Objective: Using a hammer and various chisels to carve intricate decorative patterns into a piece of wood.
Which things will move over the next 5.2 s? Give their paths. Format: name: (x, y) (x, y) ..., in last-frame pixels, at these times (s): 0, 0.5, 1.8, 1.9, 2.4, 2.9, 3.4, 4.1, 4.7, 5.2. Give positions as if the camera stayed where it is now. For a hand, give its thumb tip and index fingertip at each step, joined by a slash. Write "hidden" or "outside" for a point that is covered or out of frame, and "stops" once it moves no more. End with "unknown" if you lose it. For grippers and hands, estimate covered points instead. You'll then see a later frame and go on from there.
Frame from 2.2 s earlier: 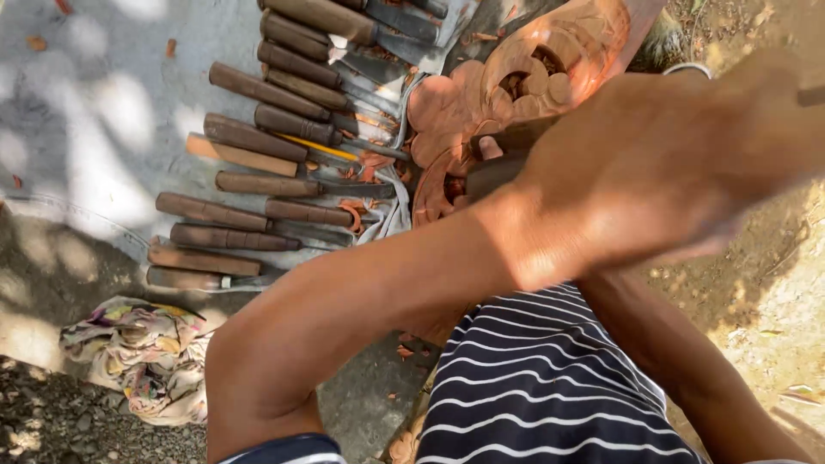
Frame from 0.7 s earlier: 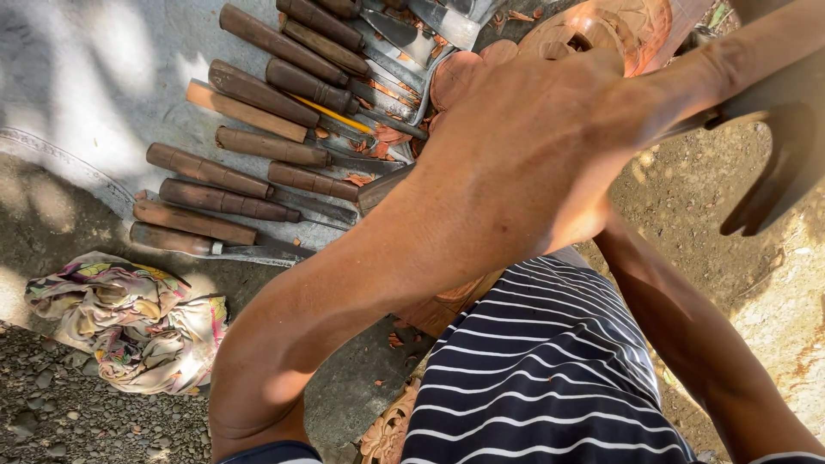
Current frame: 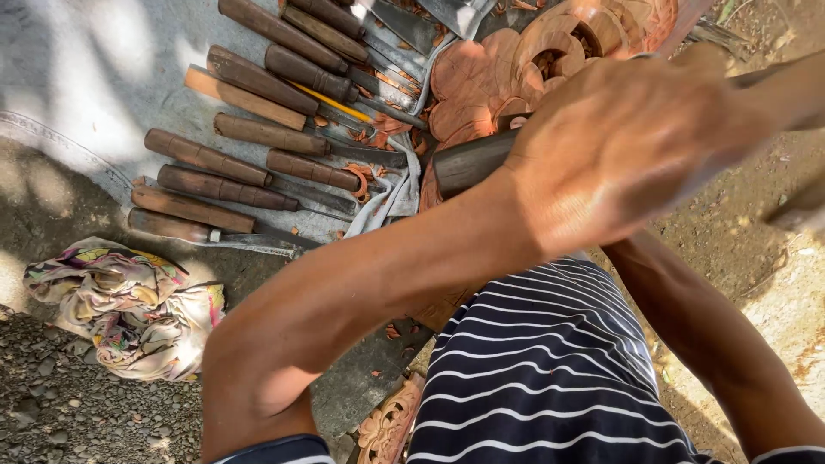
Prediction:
claw hammer: (780, 103) (759, 99) (402, 297) (409, 320) (423, 348) stops
wooden-handled gouge: hidden hidden (577, 99) (609, 76) (629, 39) (478, 215) (575, 61) (591, 44) (523, 158) (533, 130)
left hand: (701, 110)/(731, 75) (678, 131)/(686, 116) (430, 316)/(375, 277) (438, 340)/(382, 314) (448, 352)/(400, 351) (453, 348)/(405, 342) (450, 355)/(401, 345) (449, 351)/(401, 348) (448, 346)/(397, 345) (450, 347)/(403, 341)
right hand: (541, 177)/(541, 164) (524, 195)/(525, 185) (538, 159)/(534, 142) (573, 130)/(572, 115) (602, 96)/(607, 87) (513, 214)/(494, 173) (574, 105)/(578, 84) (578, 82)/(585, 74) (543, 190)/(533, 143) (549, 156)/(533, 129)

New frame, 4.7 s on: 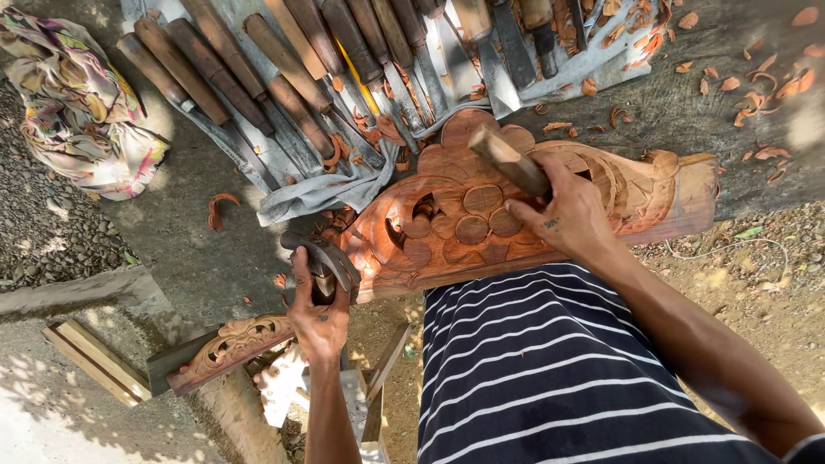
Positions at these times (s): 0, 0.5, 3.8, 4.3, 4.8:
claw hammer: (324, 264) (327, 267) hidden outside (400, 377)
wooden-handled gouge: (516, 168) (542, 149) (481, 296) (479, 314) (547, 351)
right hand: (511, 206)/(534, 160) (536, 181)/(544, 149) (465, 276)/(477, 293) (466, 271)/(493, 283) (562, 386)/(533, 335)

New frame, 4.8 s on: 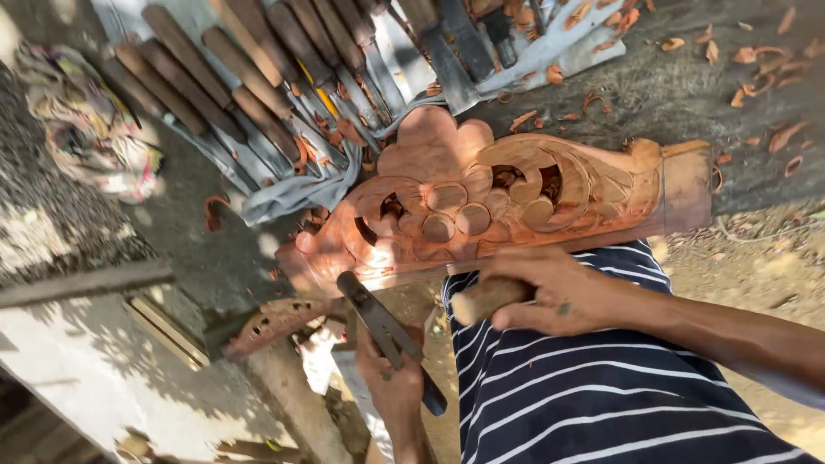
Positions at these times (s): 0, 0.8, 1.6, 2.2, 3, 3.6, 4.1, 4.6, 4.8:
claw hammer: (384, 333) (308, 284) (322, 301) (350, 335) (415, 268) (434, 272) (432, 270) (437, 276) (434, 267)
wooden-handled gouge: (490, 299) (484, 232) (493, 249) (486, 256) (595, 213) (671, 183) (653, 197) (655, 184) (598, 44)
left hand: (409, 343)/(392, 329) (376, 293)/(355, 299) (382, 284)/(356, 283) (410, 311)/(398, 309) (436, 286)/(416, 283) (452, 287)/(437, 285) (449, 285)/(437, 283) (454, 291)/(428, 277) (449, 286)/(438, 281)
right hand: (495, 329)/(484, 287) (468, 264)/(491, 233) (486, 281)/(496, 237) (480, 286)/(489, 247) (787, 210)/(785, 189) (643, 209)/(678, 150) (627, 217)/(659, 161) (628, 202)/(665, 139) (593, 90)/(602, 52)

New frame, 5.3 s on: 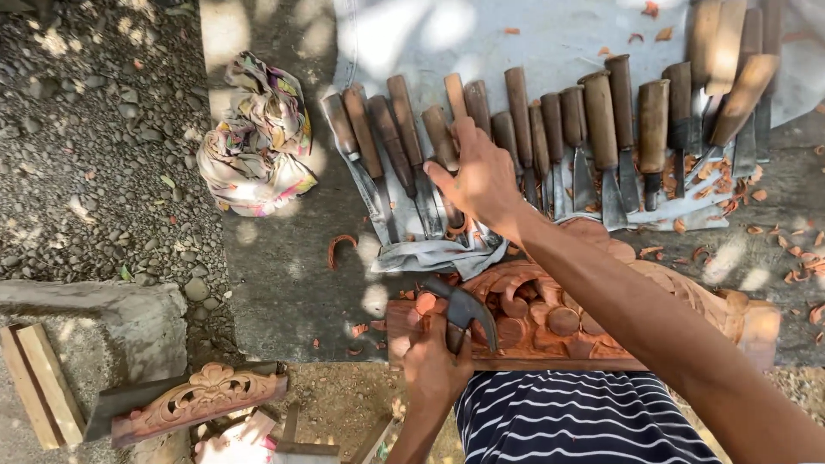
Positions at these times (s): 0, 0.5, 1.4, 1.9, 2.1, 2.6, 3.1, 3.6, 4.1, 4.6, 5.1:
claw hammer: (462, 311) (467, 309) (457, 302) (442, 294) (441, 295) (441, 298) (433, 301) (441, 290) (447, 299) outside outside
wooden-handled gouge: (442, 142) (411, 123) (435, 140) (428, 125) (423, 115) (660, 103) (621, 74) (676, 145) stops
wide gouge with long wooden handle: (603, 142) (603, 142) (603, 142) (603, 142) (603, 142) (603, 142) (603, 142) (567, 120) (688, 141) (630, 458) (615, 421)
left hand: (465, 339)/(447, 321) (470, 339)/(450, 327) (464, 325)/(443, 315) (450, 318)/(430, 314) (450, 318)/(430, 310) (448, 320)/(431, 304) (442, 325)/(422, 320) (451, 320)/(429, 293) (456, 322)/(432, 309) outside outside
right hand: (429, 170)/(453, 131) (389, 171)/(399, 116) (436, 202)/(457, 185) (429, 195)/(437, 181) (458, 192)/(452, 181) (655, 174)/(671, 149) (583, 95)/(621, 42) (566, 153)/(587, 121) (682, 163)/(652, 145) (601, 450)/(619, 418) (589, 398)/(594, 383)

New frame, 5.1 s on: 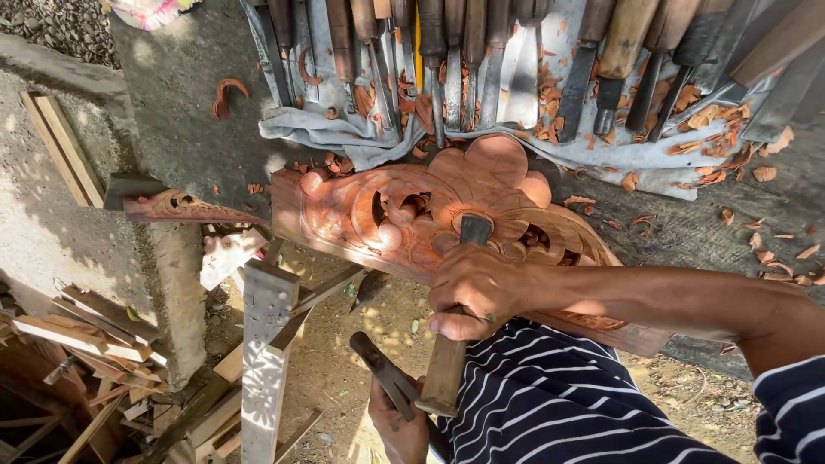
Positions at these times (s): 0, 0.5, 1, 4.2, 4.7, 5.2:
claw hammer: (391, 380) (395, 372) (402, 365) hidden hidden (373, 425)
wide gouge with long wooden handle: (447, 354) (451, 350) (452, 349) (443, 292) (432, 303) (421, 309)
left hand: (423, 381)/(407, 373) (437, 379)/(414, 371) (444, 381)/(418, 363) unknown
right hand: (439, 325)/(460, 311) (439, 321)/(461, 312) (439, 322)/(463, 308) (423, 266)/(453, 265) (413, 269)/(435, 270) (411, 262)/(438, 261)

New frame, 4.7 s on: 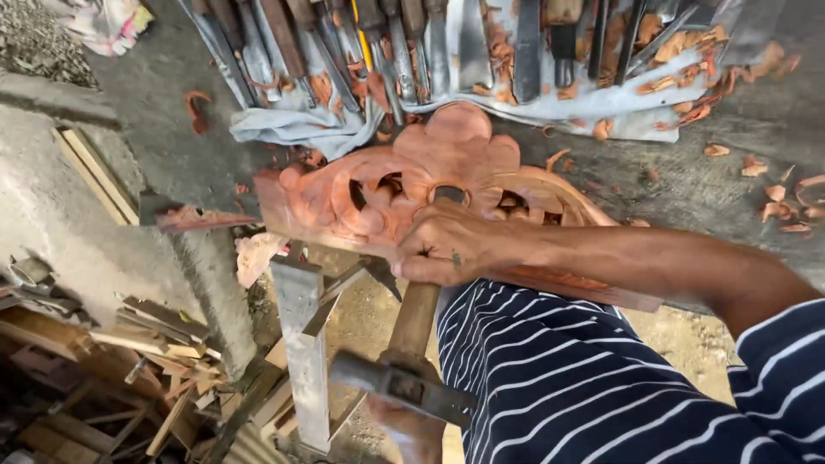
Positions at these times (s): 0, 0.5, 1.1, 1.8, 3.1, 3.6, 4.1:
claw hammer: hidden (370, 426) (385, 388) (368, 421) hidden hidden (389, 434)
wide gouge with long wooden handle: (418, 309) (410, 306) (399, 316) (402, 303) (405, 301) (404, 296) (422, 300)
right hand: (400, 274)/(427, 273) (402, 266)/(431, 263) (396, 265)/(427, 261) (397, 254)/(423, 260) (401, 247)/(429, 258) (400, 248)/(421, 261) (415, 245)/(448, 247)

